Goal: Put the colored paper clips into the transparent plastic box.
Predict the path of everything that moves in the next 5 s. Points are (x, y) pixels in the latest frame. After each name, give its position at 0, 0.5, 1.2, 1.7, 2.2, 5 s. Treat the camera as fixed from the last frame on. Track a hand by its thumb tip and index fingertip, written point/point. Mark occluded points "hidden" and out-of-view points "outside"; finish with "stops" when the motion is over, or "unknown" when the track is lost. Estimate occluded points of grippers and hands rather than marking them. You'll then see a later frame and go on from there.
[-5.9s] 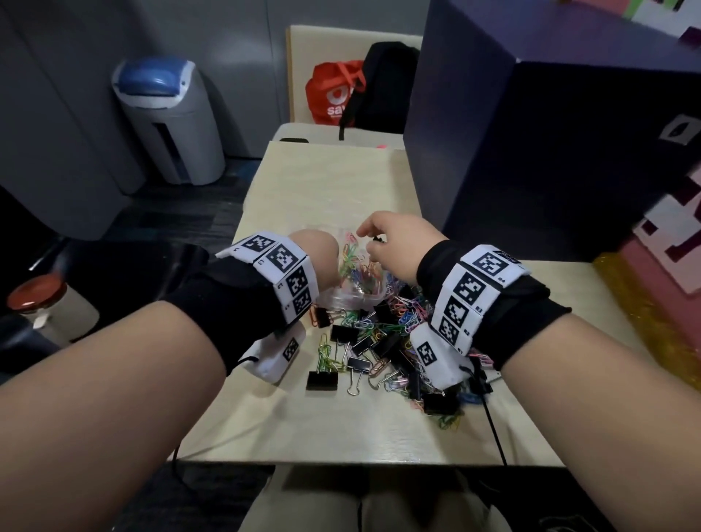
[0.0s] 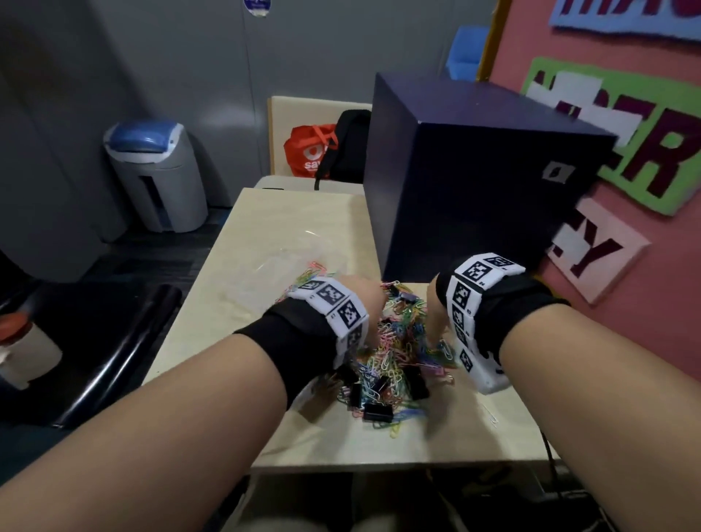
bunch of colored paper clips: (401, 309) (371, 291) (307, 251) (315, 277) stops

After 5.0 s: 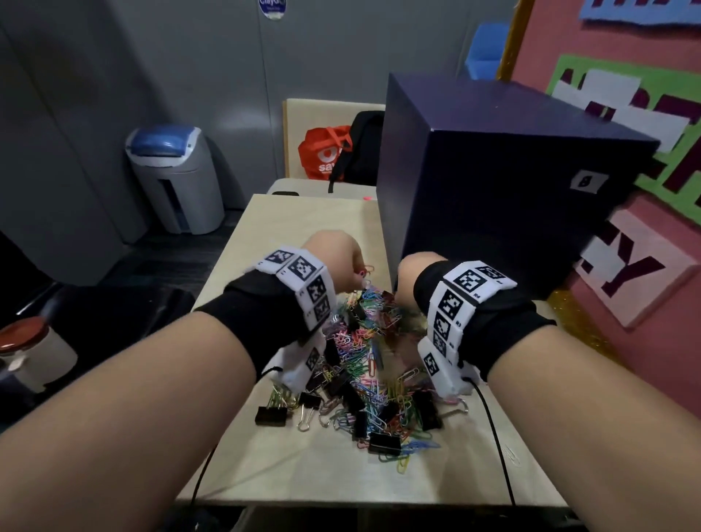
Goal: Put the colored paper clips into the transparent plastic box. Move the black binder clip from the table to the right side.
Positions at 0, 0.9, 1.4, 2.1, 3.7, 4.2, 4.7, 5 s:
left hand: (363, 282)/(358, 274) (293, 316)/(305, 302) (316, 296)/(314, 295) (358, 327)/(351, 313) (440, 347)/(436, 335) unknown
right hand: (399, 289)/(409, 295) (366, 298)/(367, 294) (392, 315)/(389, 303) (391, 305)/(397, 297) unknown

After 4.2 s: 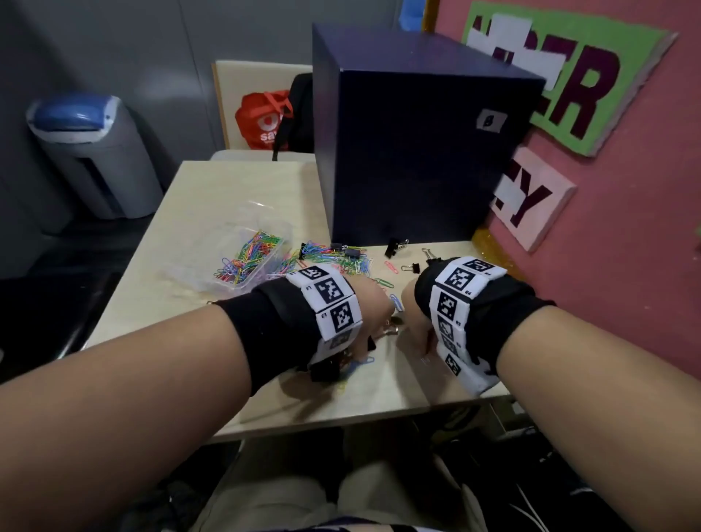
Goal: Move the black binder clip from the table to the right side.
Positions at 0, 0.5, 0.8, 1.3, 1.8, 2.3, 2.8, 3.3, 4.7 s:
black binder clip: hidden hidden (351, 305) (351, 301) (371, 272) (385, 269) (399, 267) (399, 267) hidden

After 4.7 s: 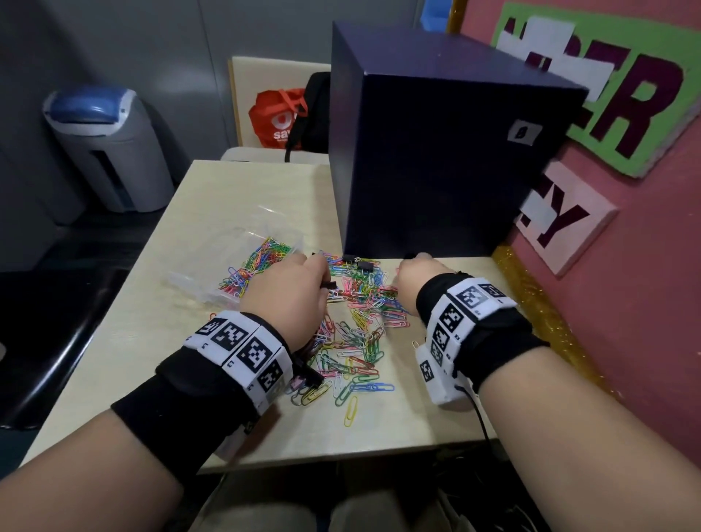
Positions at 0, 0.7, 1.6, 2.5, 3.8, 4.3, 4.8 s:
black binder clip: (329, 285) (328, 285) (302, 280) (306, 285) (300, 262) (394, 266) (394, 266)
left hand: (326, 284)/(323, 276) (326, 283)/(323, 277) (303, 278)/(299, 270) (310, 278)/(308, 274) (300, 259)/(299, 261) (390, 251)/(394, 255) (343, 271)/(352, 259)
right hand: (403, 293)/(403, 291) (408, 317)/(411, 312) (369, 275)/(354, 263) (374, 266)/(369, 270) (345, 240)/(329, 238) (420, 262)/(418, 257) (433, 269)/(440, 273)

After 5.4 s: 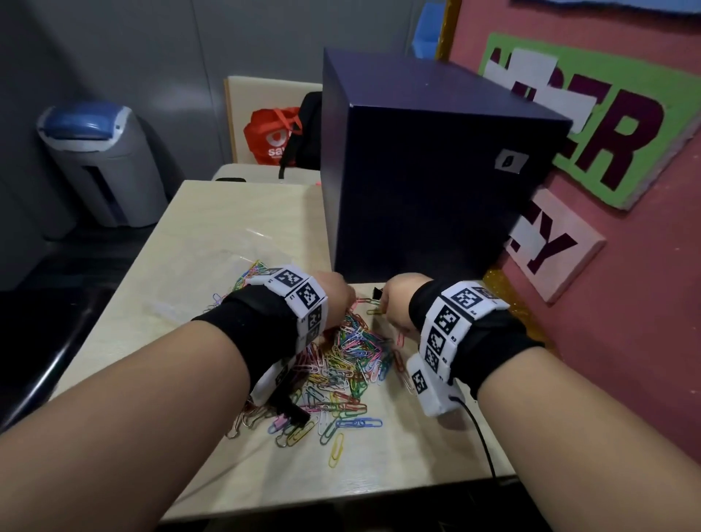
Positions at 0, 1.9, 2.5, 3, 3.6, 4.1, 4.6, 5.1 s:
left hand: (339, 308)/(350, 301) (268, 296)/(275, 288) unknown
right hand: (391, 317)/(389, 310) (340, 278)/(341, 279) unknown

